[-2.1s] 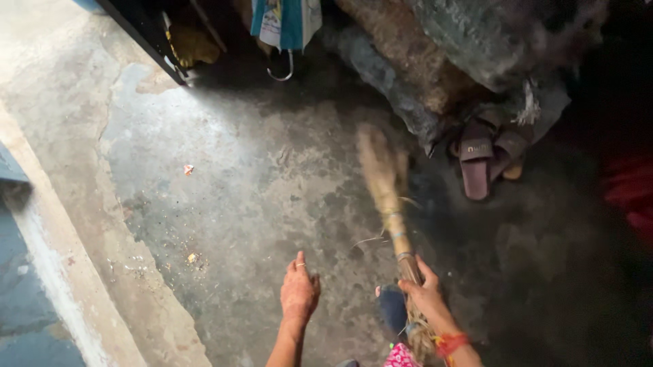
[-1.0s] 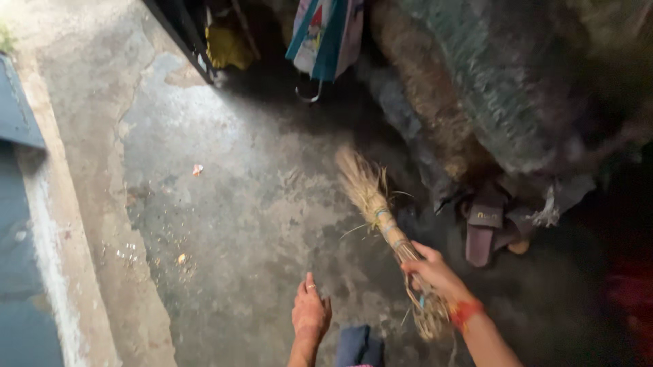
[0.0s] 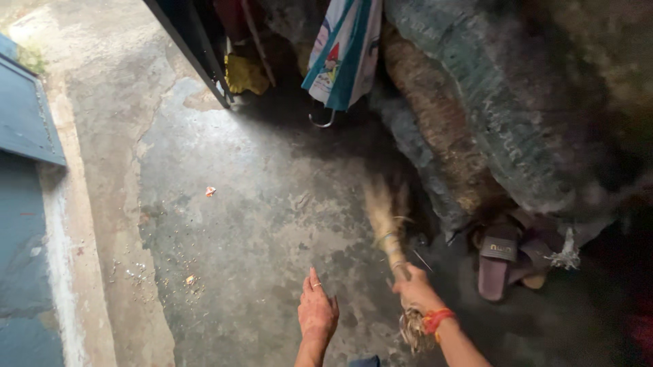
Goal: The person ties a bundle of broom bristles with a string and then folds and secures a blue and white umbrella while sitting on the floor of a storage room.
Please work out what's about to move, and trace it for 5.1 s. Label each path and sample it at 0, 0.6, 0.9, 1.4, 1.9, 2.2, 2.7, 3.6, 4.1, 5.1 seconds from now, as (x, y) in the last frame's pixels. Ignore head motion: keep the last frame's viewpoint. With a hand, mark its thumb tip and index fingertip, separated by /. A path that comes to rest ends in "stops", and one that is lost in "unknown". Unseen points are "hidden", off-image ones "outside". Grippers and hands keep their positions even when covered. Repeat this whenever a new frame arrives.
straw hand broom: (391, 245) (394, 184) (328, 198) (322, 179) (250, 174) (227, 157) (259, 217) stops
blue and white umbrella: (345, 46) (345, 46) (345, 46) (345, 46) (345, 46) (345, 46) (358, 44) (327, 84) (336, 83) (287, 97)
left hand: (333, 297)/(309, 269) (319, 253)/(295, 230) (324, 215)/(301, 195) (313, 202)/(292, 199) (254, 192)/(256, 192) (242, 154)/(218, 139) outside (338, 13)/outside outside (372, 113)/(315, 71)
right hand: (396, 286)/(399, 264) (393, 222)/(400, 206) (370, 231)/(366, 211) (352, 210)/(357, 200) (290, 193)/(289, 185) (345, 102)/(346, 94) outside outside outside (312, 146)/(319, 131)

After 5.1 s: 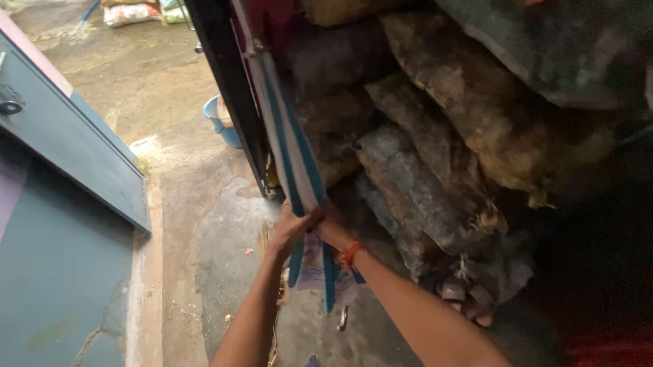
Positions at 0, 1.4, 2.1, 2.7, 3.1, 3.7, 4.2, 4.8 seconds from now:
blue and white umbrella: (303, 194) (144, 242) (114, 249) (178, 235) (198, 245) (208, 241) (255, 232) (256, 216)
left hand: (319, 203)/(307, 191) (163, 270)/(161, 266) (132, 282)/(136, 274) (184, 269)/(186, 282) (200, 285)/(223, 280) (201, 262)/(220, 259) (233, 274)/(233, 269) (243, 258)/(246, 261)
right hand: (308, 215)/(312, 210) (174, 314)/(195, 306) (226, 274)/(228, 270) (227, 256)/(229, 255) (221, 258)/(225, 259) (236, 312)/(238, 293) (257, 284)/(256, 277) (252, 263)/(257, 249)

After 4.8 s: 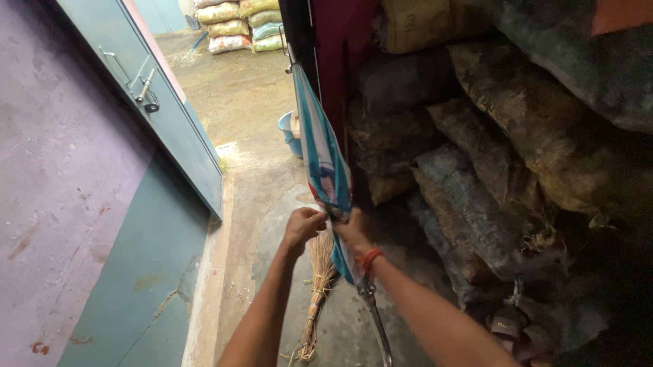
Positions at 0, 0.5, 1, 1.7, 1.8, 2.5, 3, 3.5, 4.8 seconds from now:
blue and white umbrella: (333, 192) (315, 187) (320, 186) (313, 175) (315, 179) (313, 183) (319, 185) (320, 177) (335, 185)
left hand: (324, 214)/(325, 219) (307, 193)/(309, 191) (311, 204)/(313, 205) (321, 203)/(320, 209) (323, 204)/(324, 209) (333, 214)/(328, 214) (330, 209)/(322, 208) (337, 194)/(327, 199) (338, 217)/(340, 207)
right hand: (331, 219)/(335, 211) (327, 207)/(328, 189) (329, 206)/(332, 201) (324, 208)/(338, 192) (327, 211)/(338, 195) (337, 220)/(344, 200) (332, 216)/(345, 200) (325, 214)/(343, 201) (344, 216)/(356, 203)

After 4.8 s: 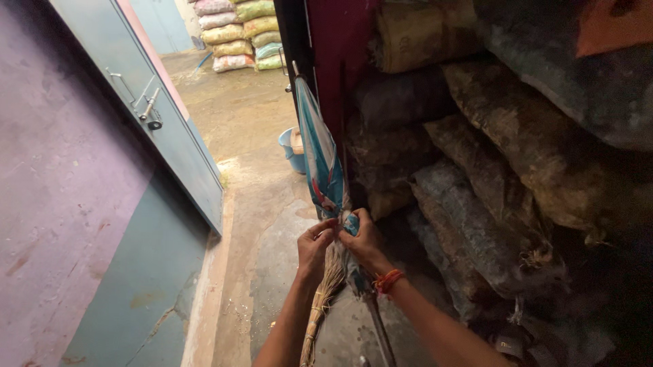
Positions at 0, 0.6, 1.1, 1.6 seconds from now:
blue and white umbrella: (330, 199) (329, 201) (358, 216) (421, 251)
left hand: (333, 231)/(335, 221) (337, 220)/(344, 222) (370, 231)/(368, 236) (431, 267)/(428, 267)
right hand: (339, 230)/(351, 217) (338, 237)/(349, 223) (364, 248)/(386, 230) (406, 291)/(416, 279)

